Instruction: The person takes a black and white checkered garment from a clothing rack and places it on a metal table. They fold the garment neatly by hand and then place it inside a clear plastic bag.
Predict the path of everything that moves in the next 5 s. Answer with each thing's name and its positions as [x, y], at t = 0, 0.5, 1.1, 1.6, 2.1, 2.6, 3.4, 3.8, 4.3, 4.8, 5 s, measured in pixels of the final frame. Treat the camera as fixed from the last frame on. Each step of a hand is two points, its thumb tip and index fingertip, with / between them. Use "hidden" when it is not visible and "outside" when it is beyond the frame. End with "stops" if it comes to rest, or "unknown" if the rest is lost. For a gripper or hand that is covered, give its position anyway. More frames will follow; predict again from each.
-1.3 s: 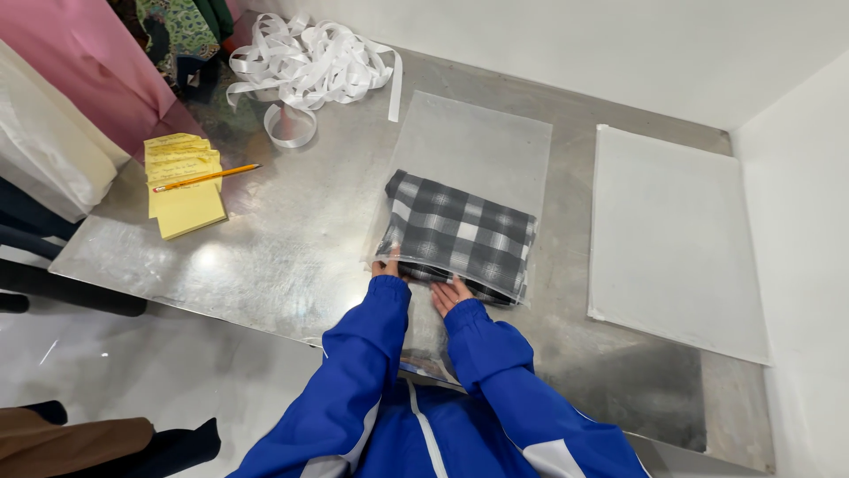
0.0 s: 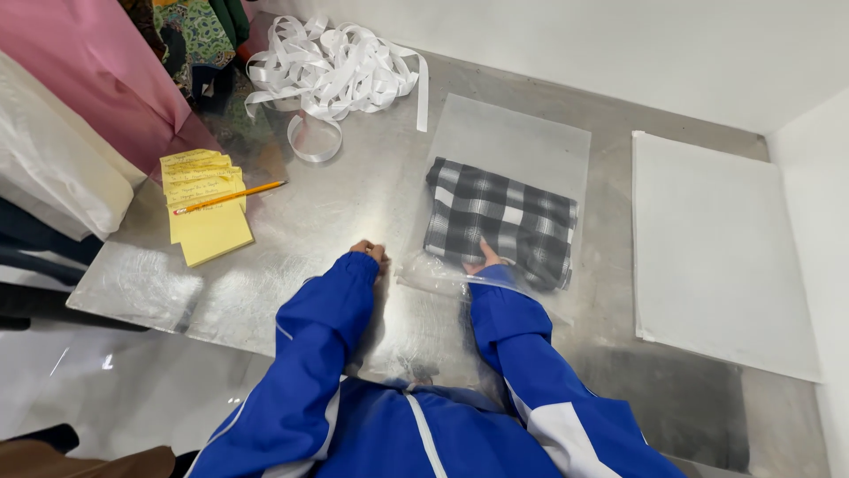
black and white checkered garment: [500, 223] [497, 193] [516, 144] [519, 149] [510, 151] [502, 171] [499, 188] [510, 169] [520, 139] [493, 205] [485, 208]
clear plastic bag: [501, 199] [493, 198] [499, 198] [511, 204] [501, 206] [487, 231] [484, 246] [496, 218] [528, 128] [484, 220] [477, 223]
left hand: [388, 248]/[382, 249] [417, 231]/[410, 233] [428, 230]/[420, 236] [424, 240]/[421, 243] [415, 247]/[411, 249] [406, 224]/[396, 230] [414, 214]/[410, 218] [420, 158]/[415, 158] [443, 62]/[435, 68] [384, 240]/[379, 242] [392, 215]/[383, 217]
right hand: [479, 243]/[486, 255] [480, 218]/[493, 228] [494, 179]/[505, 186] [584, 310]/[571, 316] [573, 294]/[577, 294] [564, 279]/[567, 279] [562, 257]/[565, 258] [605, 227]/[609, 225] [654, 140]/[650, 142] [566, 293]/[564, 298] [557, 273]/[553, 279]

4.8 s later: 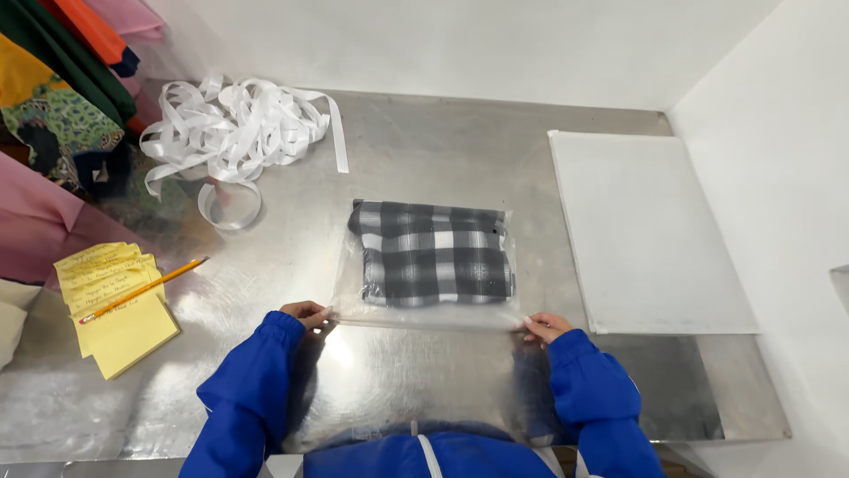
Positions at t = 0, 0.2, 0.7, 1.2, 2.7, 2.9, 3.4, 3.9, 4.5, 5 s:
black and white checkered garment: [432, 254] [428, 253] [421, 262] [426, 275] [429, 265] [432, 265] [432, 272] [429, 268] [430, 273] [428, 289]
clear plastic bag: [430, 266] [425, 266] [421, 269] [425, 281] [423, 269] [427, 269] [428, 275] [427, 273] [427, 277] [429, 292]
left hand: [334, 310]/[330, 311] [338, 278]/[331, 280] [336, 290]/[332, 294] [354, 274]/[345, 280] [454, 264]/[460, 244] [455, 262]/[464, 239] [436, 252]/[434, 230] [420, 249]/[398, 222] [419, 253]/[397, 225] [350, 267]/[340, 269]
right hand: [522, 318]/[522, 322] [511, 298]/[509, 303] [507, 296]/[507, 307] [517, 287]/[520, 288] [456, 263]/[465, 245] [458, 261]/[469, 241] [459, 264]/[470, 241] [435, 266]/[460, 239] [435, 270]/[458, 242] [493, 289]/[507, 300]

